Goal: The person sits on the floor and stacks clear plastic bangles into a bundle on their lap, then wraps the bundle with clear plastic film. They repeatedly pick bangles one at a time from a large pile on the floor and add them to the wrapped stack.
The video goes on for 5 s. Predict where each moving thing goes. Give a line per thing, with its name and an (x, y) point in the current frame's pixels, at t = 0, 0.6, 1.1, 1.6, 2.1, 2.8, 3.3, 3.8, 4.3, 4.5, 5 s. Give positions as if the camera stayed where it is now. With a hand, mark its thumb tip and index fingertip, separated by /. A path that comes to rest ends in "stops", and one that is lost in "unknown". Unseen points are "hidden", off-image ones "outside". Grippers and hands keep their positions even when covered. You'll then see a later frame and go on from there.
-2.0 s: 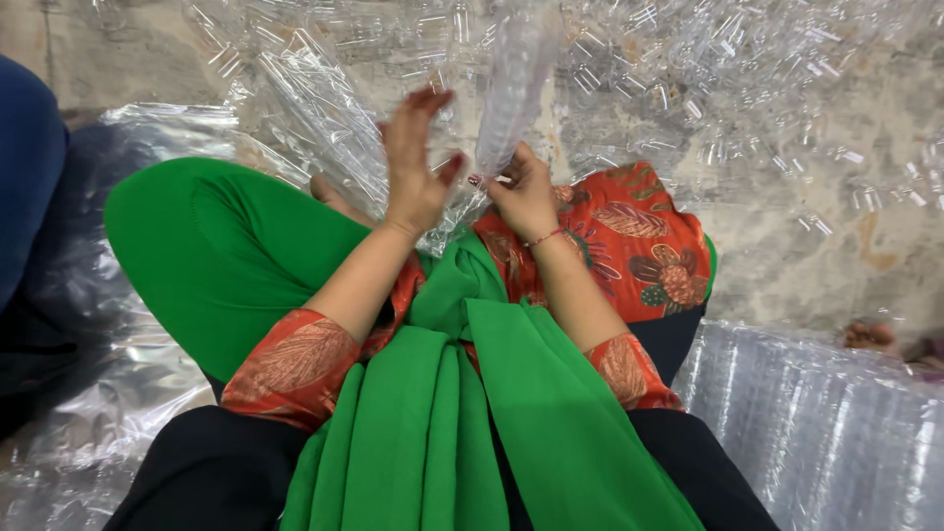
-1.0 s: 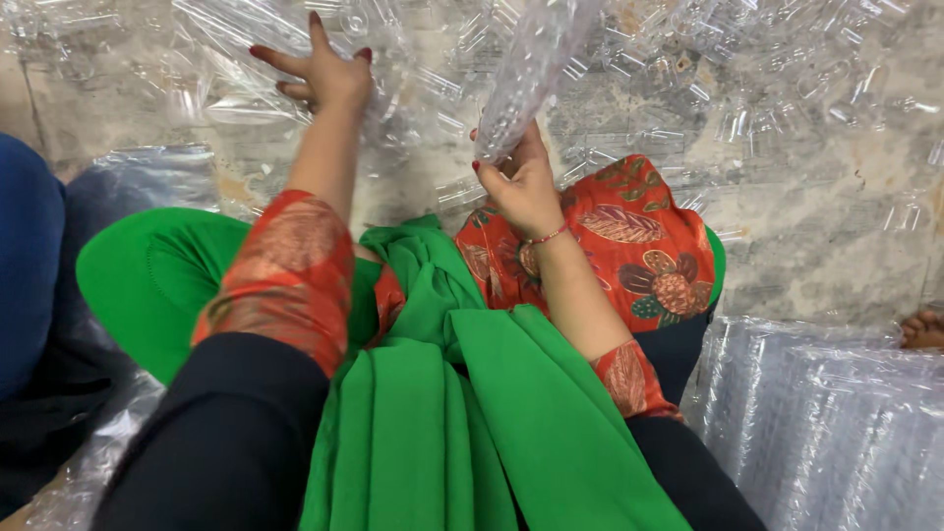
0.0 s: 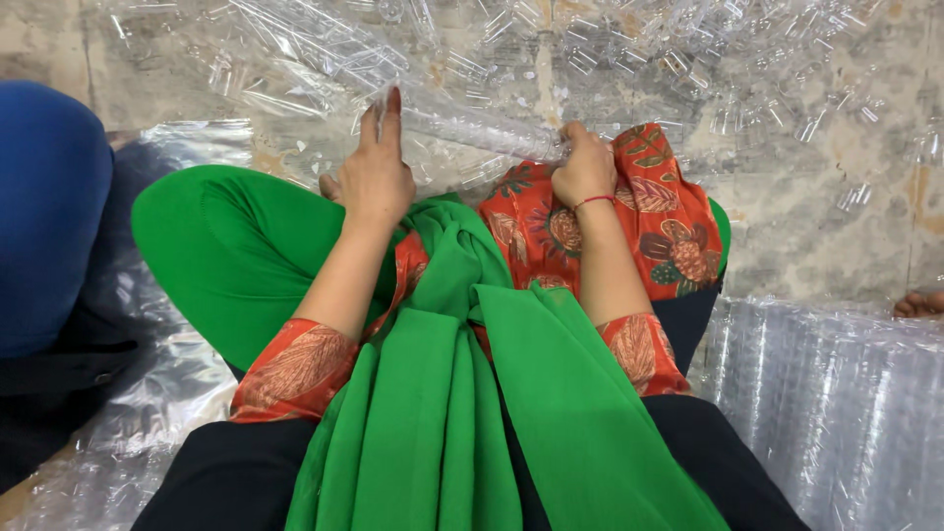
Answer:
long stack of clear plastic cups: (475, 128) (459, 136) (406, 129) (383, 115) hidden hidden hidden hidden hidden hidden hidden
clear plastic bag of cup stacks: (327, 62) (338, 76) (353, 93) (357, 105) (343, 94) (336, 106) (329, 98) stops
long stack of clear plastic cups: hidden hidden hidden hidden hidden hidden hidden (439, 110) (514, 161) (491, 178) (478, 227)
left hand: (390, 166)/(388, 87) (428, 183)/(436, 103) (468, 204)/(489, 151) (489, 229)/(515, 177) (479, 230)/(496, 169) (454, 241)/(436, 223) (499, 198)/(502, 186) (467, 134)/(448, 96) (500, 176)/(498, 138) (513, 179)/(504, 123) (495, 180)/(502, 184)
right hand: (571, 163)/(564, 133) (557, 174)/(549, 150) (478, 193)/(486, 151) (453, 162)/(444, 144) (511, 192)/(506, 173) (502, 192)/(484, 157) (523, 150)/(543, 122) (579, 96)/(575, 87) (561, 124)/(537, 101) (554, 152)/(504, 130) (607, 87)/(610, 100)

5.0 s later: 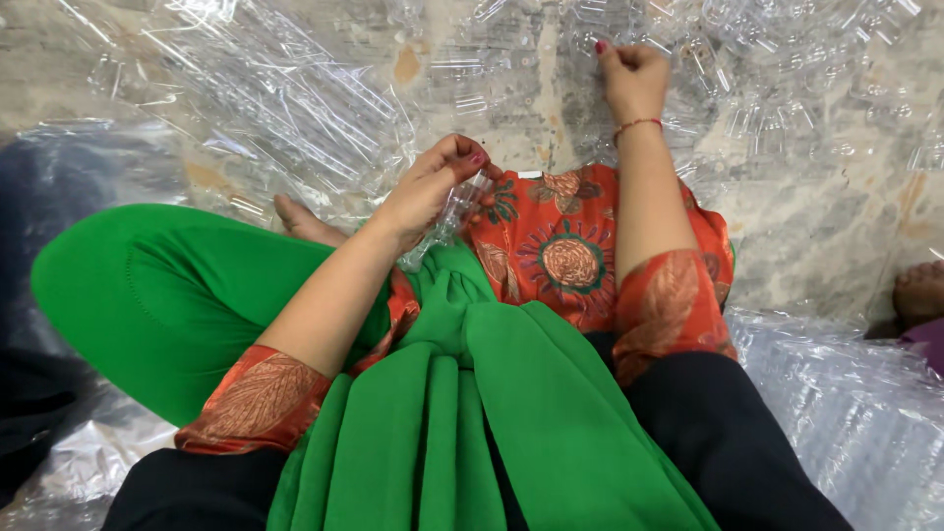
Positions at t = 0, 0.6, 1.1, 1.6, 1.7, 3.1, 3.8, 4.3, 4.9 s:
long stack of clear plastic cups: (457, 209) (461, 186) (474, 174) (493, 157) (497, 155) (459, 128) (475, 71) (498, 90) (518, 128)
clear plastic cup: hidden hidden hidden hidden hidden hidden hidden (666, 32) (590, 116)
left hand: (477, 158)/(484, 159) (462, 124)/(482, 116) (444, 100)/(488, 81) (477, 103)/(517, 84) (477, 110)/(519, 80) (468, 104)/(460, 61) (502, 105)/(462, 76) (503, 131)/(484, 75) (477, 158)/(503, 105)
right hand: (605, 33)/(607, 48) (540, 34)/(533, 19) outside outside outside (500, 143)/(497, 85) (519, 88)/(526, 33) (671, 32)/(657, 40) (601, 135)/(600, 137)

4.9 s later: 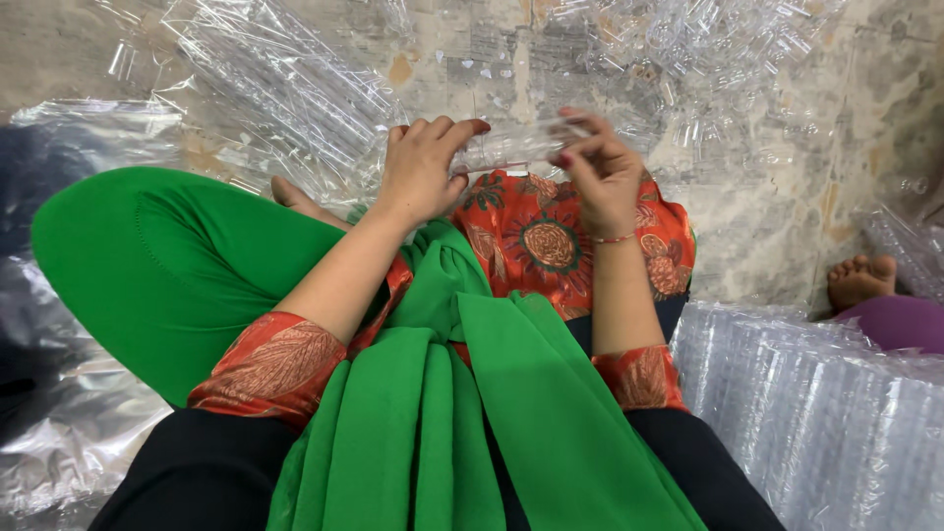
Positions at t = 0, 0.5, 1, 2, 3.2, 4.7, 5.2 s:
clear plastic bag of cup stacks: (283, 86) (283, 86) (283, 86) (283, 86) (283, 86) (311, 38) (315, 39)
long stack of clear plastic cups: (494, 148) (501, 147) (498, 136) (531, 127) (500, 97) (503, 132) (413, 129)
left hand: (457, 176)/(480, 127) (465, 182)/(479, 130) (477, 182)/(472, 125) (491, 191)/(484, 132) (463, 156)/(459, 99) (369, 165)/(369, 147) (401, 168)/(429, 107)
right hand: (568, 153)/(567, 155) (592, 141)/(581, 119) (579, 19)/outside unknown

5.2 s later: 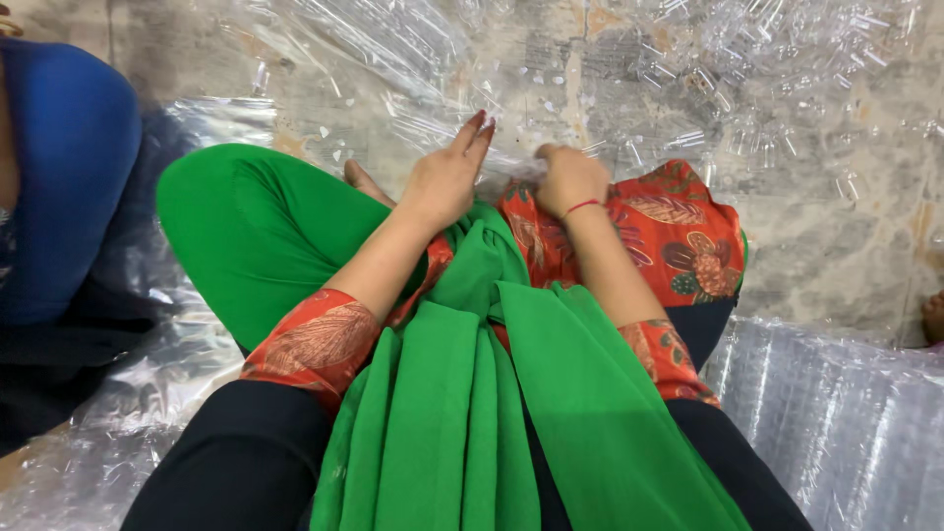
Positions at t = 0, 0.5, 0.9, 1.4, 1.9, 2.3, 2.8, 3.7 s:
clear plastic bag of cup stacks: (391, 56) (385, 64) (385, 75) (382, 43) (367, 45) stops
long stack of clear plastic cups: (472, 143) (416, 108) hidden hidden hidden hidden hidden hidden
left hand: (458, 176)/(487, 121) (504, 196)/(519, 127) (512, 182)/(524, 117) (506, 146)/(515, 98) (508, 171)/(512, 129) (277, 292)/(239, 254) (456, 253)/(483, 82) (375, 123)/(354, 76)
right hand: (543, 185)/(540, 154) (462, 151)/(457, 131) (497, 175)/(503, 168) (516, 196)/(535, 154) (525, 163)/(548, 144) (561, 104)/(581, 97) (392, 221)/(387, 195) (568, 173)/(575, 166)

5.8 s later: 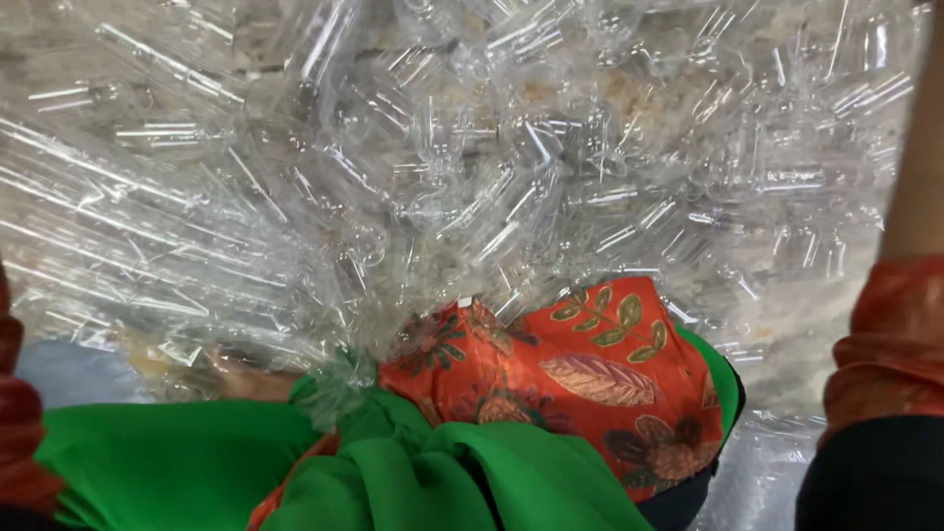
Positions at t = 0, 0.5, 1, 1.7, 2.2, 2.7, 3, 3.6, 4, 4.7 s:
short stack of clear plastic cups: hidden hidden hidden hidden hidden (438, 229) (419, 216) (444, 228) (451, 251) (438, 271)
clear plastic cup: hidden hidden hidden hidden hidden hidden (553, 140) (509, 172) (519, 180) (549, 200)

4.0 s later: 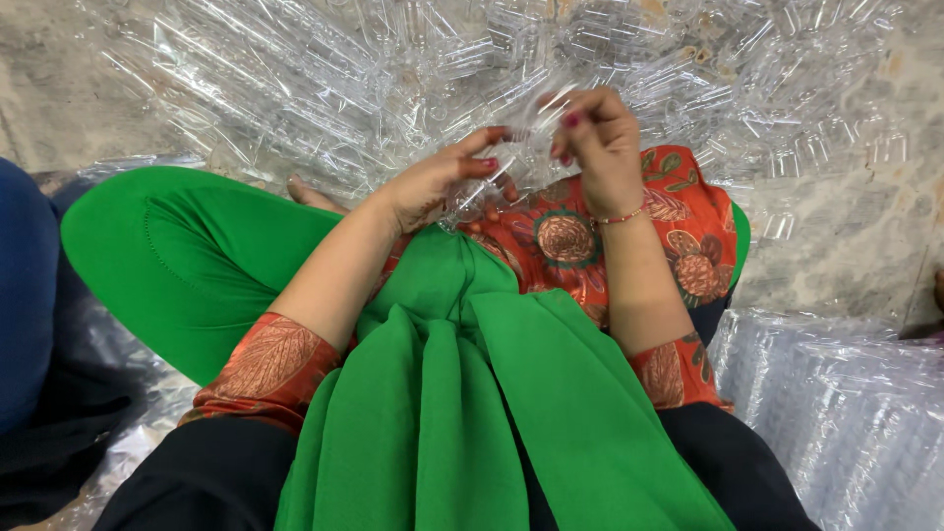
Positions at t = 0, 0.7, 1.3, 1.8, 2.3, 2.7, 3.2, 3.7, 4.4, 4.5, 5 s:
clear plastic cup: (549, 118) (576, 124) (539, 133) (516, 159) hidden hidden hidden hidden hidden hidden hidden
clear plastic cup: hidden hidden hidden hidden hidden hidden (591, 148) (552, 153) (561, 145) (574, 140) (558, 169)
left hand: (492, 165)/(515, 140) (494, 166)/(519, 144) (508, 166)/(507, 150) (495, 168)/(494, 168) (463, 114)/(490, 108) (494, 146)/(485, 90) (489, 130)/(509, 123) (510, 173)/(509, 172) (488, 120)/(507, 152) (481, 109)/(514, 135) (504, 141)/(530, 100)
right hand: (574, 112)/(577, 110) (598, 135)/(591, 79) (538, 152)/(541, 97) (525, 154)/(535, 143) (632, 89)/(602, 97) (555, 138)/(549, 109) (595, 114)/(593, 111) (556, 148)/(556, 144) (575, 138)/(574, 134) (586, 120)/(586, 116) (560, 144)/(554, 143)

